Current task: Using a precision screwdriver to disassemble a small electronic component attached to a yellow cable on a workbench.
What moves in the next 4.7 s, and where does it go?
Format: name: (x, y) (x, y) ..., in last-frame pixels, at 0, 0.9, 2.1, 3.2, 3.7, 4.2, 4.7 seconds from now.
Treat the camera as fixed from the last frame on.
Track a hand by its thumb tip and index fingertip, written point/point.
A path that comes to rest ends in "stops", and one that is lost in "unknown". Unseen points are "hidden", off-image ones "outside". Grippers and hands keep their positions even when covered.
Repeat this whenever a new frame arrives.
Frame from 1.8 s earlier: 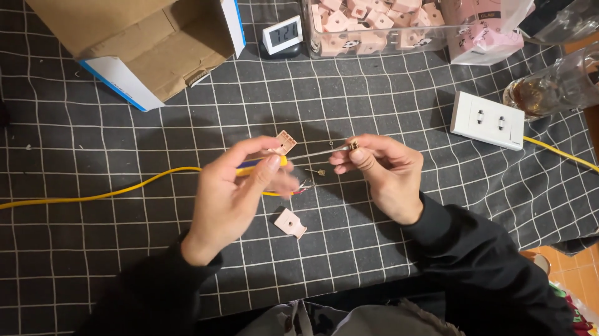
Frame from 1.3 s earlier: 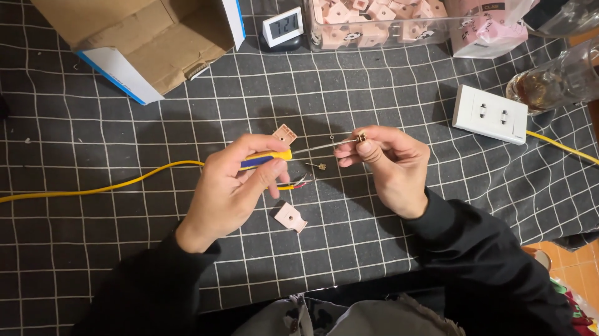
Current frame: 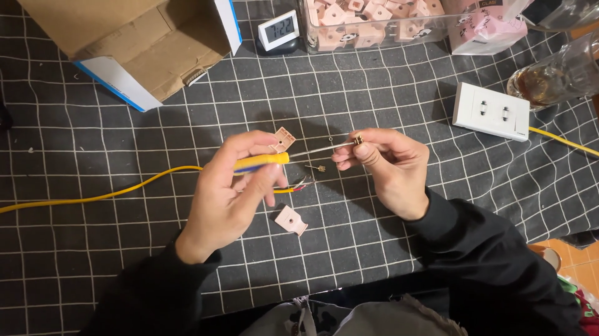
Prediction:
yellow and blue screwdriver: (282, 159) (281, 161) (278, 167) (290, 139) (265, 128) (304, 89) (290, 151)
yellow cable with stripped wires: (150, 179) (150, 179) (150, 179) (118, 189) (96, 179) (109, 154) (133, 189)
brass plug prong with screw terminal: (358, 141) (355, 141) (356, 127) (338, 156) (330, 154) (339, 146) (330, 158)
left hand: (272, 168)/(278, 146) (276, 170)/(287, 158) (280, 202)/(280, 182) (297, 161)/(309, 153) (271, 146)/(279, 145) (306, 109)/(305, 112) (300, 163)/(311, 165)
right hand: (358, 149)/(352, 137) (357, 148)/(351, 137) (359, 135)/(351, 128) (347, 161)/(336, 151) (337, 157)/(328, 145) (347, 148)/(339, 137) (336, 156)/(327, 147)

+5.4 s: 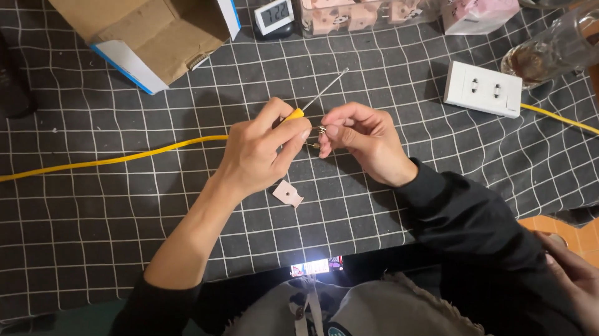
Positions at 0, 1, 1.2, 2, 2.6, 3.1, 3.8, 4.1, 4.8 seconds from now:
yellow and blue screwdriver: (297, 114) (279, 107) (282, 108) (283, 111) (286, 116) (286, 116) (285, 115) (283, 111) (278, 182)
brass plug prong with screw terminal: (322, 130) (334, 70) (373, 55) (311, 118) (308, 124) stops
left hand: (303, 131)/(308, 132) (287, 118)/(294, 120) (290, 119)/(297, 121) (295, 125)/(298, 126) (292, 130)/(300, 129) (291, 132)/(299, 131) (294, 131)/(298, 129) (292, 133)/(300, 122) (287, 187)/(290, 183)
right hand: (328, 129)/(321, 119) (338, 70)/(335, 67) (372, 58)/(371, 50) (319, 112)/(312, 103) (317, 121)/(307, 116) (312, 124)/(304, 121) stops

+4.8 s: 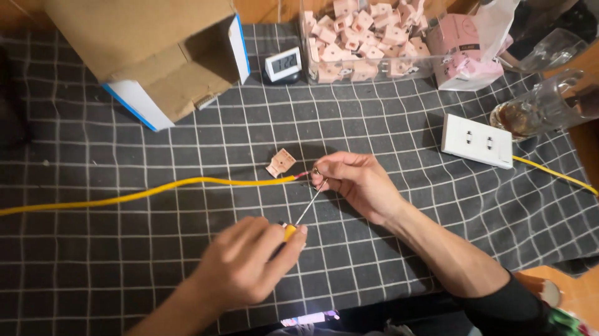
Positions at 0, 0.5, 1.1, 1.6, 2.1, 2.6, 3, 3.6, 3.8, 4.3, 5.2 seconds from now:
yellow and blue screwdriver: (291, 231) (284, 223) (293, 213) (285, 202) (292, 207) (285, 208) (281, 205) (285, 206) (281, 202) (284, 204) (285, 198)
yellow cable with stripped wires: (154, 190) (141, 186) (151, 182) (148, 180) (150, 177) (132, 178) (130, 179) (130, 176) (127, 175) (132, 181) (134, 180)
brass plug prong with screw terminal: (316, 173) (306, 166) (325, 157) (327, 156) (325, 157) (323, 158) (323, 157) stops
left hand: (300, 236)/(303, 233) (294, 233)/(296, 222) (303, 220)/(293, 205) (289, 209)/(297, 187) (298, 210)/(299, 218) (287, 200)/(297, 220) (293, 209)/(286, 202) (296, 211)/(299, 205) (297, 207)/(298, 190) (292, 210)/(298, 184) (288, 205)/(301, 200)
right hand: (323, 169)/(315, 167) (317, 164)/(309, 159) (335, 157)/(328, 156) (336, 156)/(330, 153) (333, 158)/(326, 159) (331, 160)/(322, 159) (331, 159)/(324, 158) (329, 159)/(320, 158) (331, 158)/(323, 159) (334, 157)/(328, 151) (334, 159)/(329, 151)

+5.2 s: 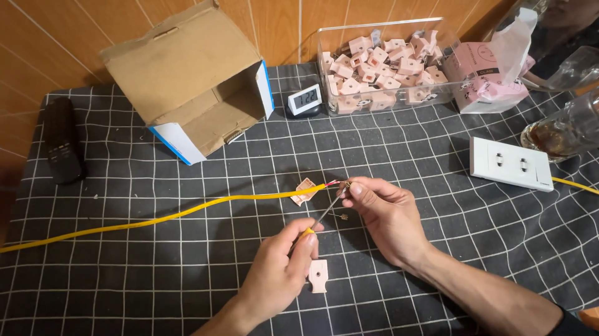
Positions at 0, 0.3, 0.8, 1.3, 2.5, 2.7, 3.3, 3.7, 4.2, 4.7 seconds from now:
yellow and blue screwdriver: (309, 231) (310, 224) (307, 238) (308, 232) (307, 224) (309, 222) (289, 215) (269, 196) (267, 190) (279, 197)
yellow cable with stripped wires: (170, 217) (167, 218) (165, 219) (165, 217) (165, 222) (165, 220) (174, 232) (164, 247) (159, 244) (166, 243)
brass plug prong with screw terminal: (345, 185) (345, 184) (344, 186) (341, 189) (345, 192) (346, 192) (349, 192) (329, 163) (310, 162) (321, 176)
brass plug prong with screw terminal: (343, 217) (343, 217) (343, 217) (343, 217) (343, 217) (343, 217) (343, 217) (343, 217) (349, 187) (346, 184)
left hand: (312, 238)/(324, 233) (306, 236)/(312, 218) (316, 241)/(319, 220) (309, 235)/(321, 238) (284, 237)/(303, 217) (289, 233)/(304, 215) (312, 214)/(314, 199) (292, 188)/(298, 177) (280, 183)/(281, 173) (301, 200)/(290, 188)
right hand: (355, 191)/(350, 183) (353, 190)/(346, 185) (352, 192)/(344, 187) (348, 197)/(343, 188) (347, 200)/(341, 194) (349, 199)/(343, 193) (358, 185)/(354, 174) (340, 225)/(339, 207) (353, 191)/(345, 188) (357, 179)/(355, 180)

